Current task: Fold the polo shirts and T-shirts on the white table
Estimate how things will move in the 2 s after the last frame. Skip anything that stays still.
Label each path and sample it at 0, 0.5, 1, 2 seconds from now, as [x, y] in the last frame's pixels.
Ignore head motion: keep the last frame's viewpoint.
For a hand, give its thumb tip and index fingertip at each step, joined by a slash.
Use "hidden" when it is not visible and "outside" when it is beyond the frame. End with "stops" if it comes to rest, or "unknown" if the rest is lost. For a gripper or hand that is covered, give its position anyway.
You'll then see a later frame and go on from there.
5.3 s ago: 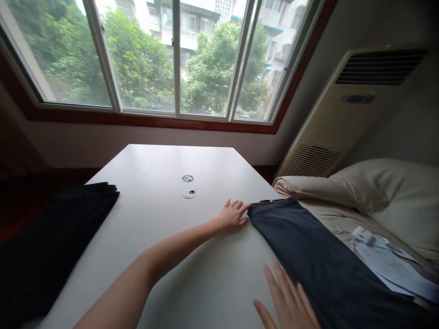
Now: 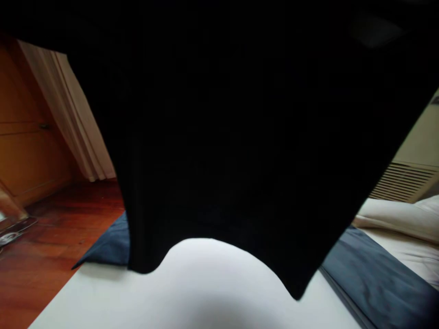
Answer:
black polo shirt: hidden [227, 217] [224, 224] [218, 221]

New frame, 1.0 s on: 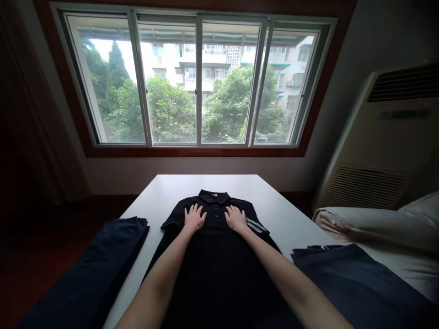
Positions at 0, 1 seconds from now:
black polo shirt: [216, 265] [209, 260]
left hand: [207, 213]/[203, 207] [169, 208]/[164, 206]

